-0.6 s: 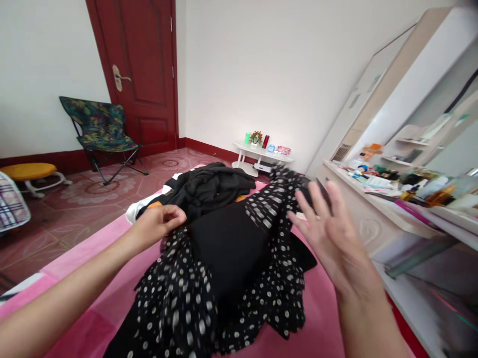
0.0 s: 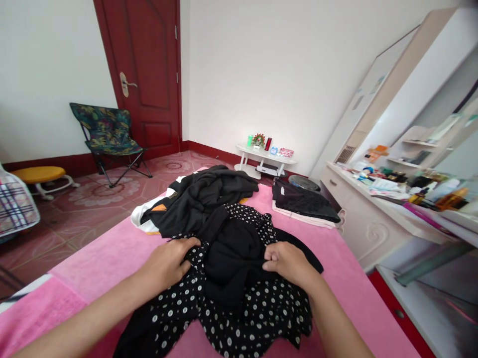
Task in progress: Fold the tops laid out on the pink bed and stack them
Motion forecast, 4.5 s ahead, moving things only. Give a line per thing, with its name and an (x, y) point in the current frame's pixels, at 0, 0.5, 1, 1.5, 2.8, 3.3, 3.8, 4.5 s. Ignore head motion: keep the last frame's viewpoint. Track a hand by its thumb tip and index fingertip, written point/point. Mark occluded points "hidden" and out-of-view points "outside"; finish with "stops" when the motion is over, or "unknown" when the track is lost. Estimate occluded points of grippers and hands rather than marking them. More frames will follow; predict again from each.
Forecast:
black top with polka-dot sleeves: (228, 273) (242, 283) (239, 292) (254, 290) (257, 274) (245, 276) (203, 243) (186, 210)
left hand: (182, 261)/(200, 244) (144, 213)/(148, 203) outside (219, 345)/(217, 345) (214, 257)/(219, 235) (201, 307)/(220, 251) (138, 279)/(171, 230) (189, 207)/(185, 190)
right hand: (268, 264)/(270, 262) (346, 219)/(345, 220) (275, 263)/(275, 265) (322, 231)/(332, 227) (309, 234)/(308, 231) unknown

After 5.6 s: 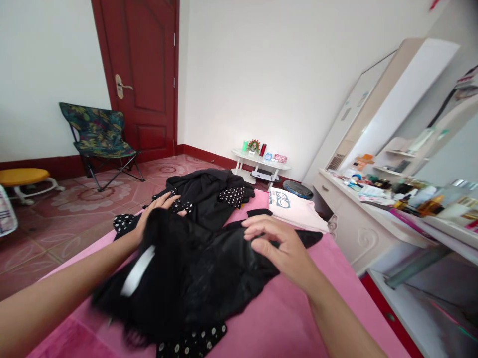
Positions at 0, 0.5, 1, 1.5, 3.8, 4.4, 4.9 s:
black top with lace and leather panels: (209, 273) (220, 282) (243, 302) (245, 316) (206, 275) (221, 283) (214, 300)
left hand: (182, 212)/(180, 197) (210, 255)/(221, 229) (224, 344)/(236, 330) (234, 329)/(206, 328) (153, 247)/(160, 255) (167, 314)/(194, 248) (138, 357)/(173, 303)
right hand: (251, 238)/(247, 232) (276, 255)/(274, 254) (274, 281)/(261, 249) (269, 293)/(256, 262) (299, 230)/(305, 217) (262, 264)/(252, 223) (265, 283)/(253, 269)

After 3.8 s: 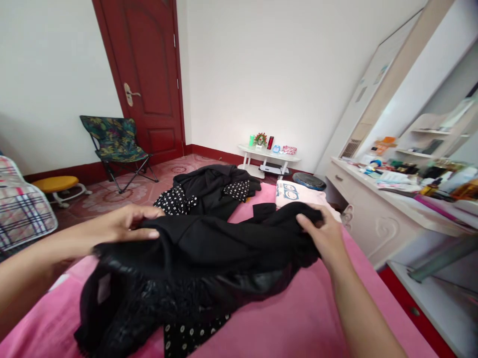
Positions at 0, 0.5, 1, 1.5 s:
black top with lace and leather panels: (209, 264) (226, 272) (215, 287) (206, 284)
left hand: (153, 236)/(161, 244) (175, 299)/(198, 239) (147, 332)/(177, 288) (133, 321)/(163, 270)
right hand: (300, 219)/(308, 206) (267, 255)/(257, 216) (269, 272)/(257, 260) (256, 249)/(249, 242)

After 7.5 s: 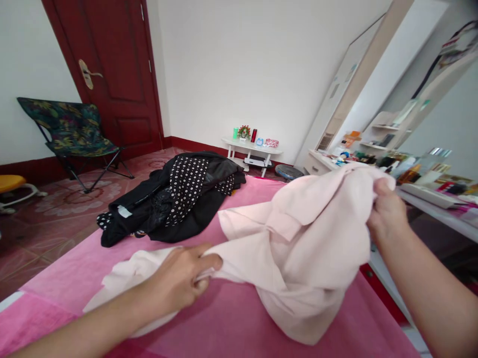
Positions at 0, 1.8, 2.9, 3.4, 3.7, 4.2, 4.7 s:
pale pink sweatshirt: (299, 254) (258, 280) (251, 265) (247, 261) (233, 278) (241, 292) (266, 250)
left hand: (199, 275)/(215, 273) (243, 264)/(249, 258) (249, 244)/(252, 230) (244, 230)/(251, 222) (239, 216)/(244, 203) (216, 232)/(211, 223) (188, 178)/(190, 185)
right hand: (367, 174)/(344, 177) (316, 262)/(304, 244) (285, 234)/(280, 229) (279, 218)/(280, 219) (253, 346)/(257, 343) (323, 285)/(315, 271) (409, 219)/(416, 211)

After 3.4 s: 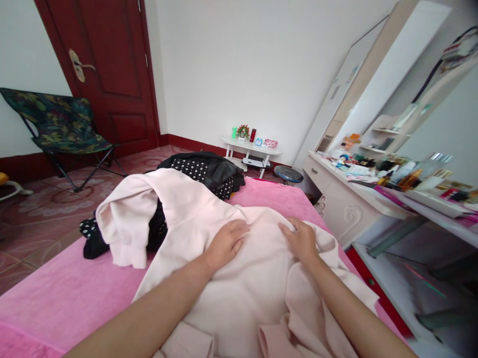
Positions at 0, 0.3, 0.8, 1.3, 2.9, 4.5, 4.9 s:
pale pink sweatshirt: (246, 273) (232, 297) (241, 313) (271, 270) (250, 258) (257, 246) (264, 235)
left hand: (244, 240)/(252, 230) (239, 225)/(244, 211) (213, 242)/(208, 231) (182, 186)/(185, 193) (238, 181)/(238, 164) (246, 181)/(247, 177) (255, 219)/(258, 208)
right hand: (282, 226)/(282, 227) outside (332, 304)/(321, 286) (433, 236)/(438, 227) (333, 213)/(333, 203) unknown

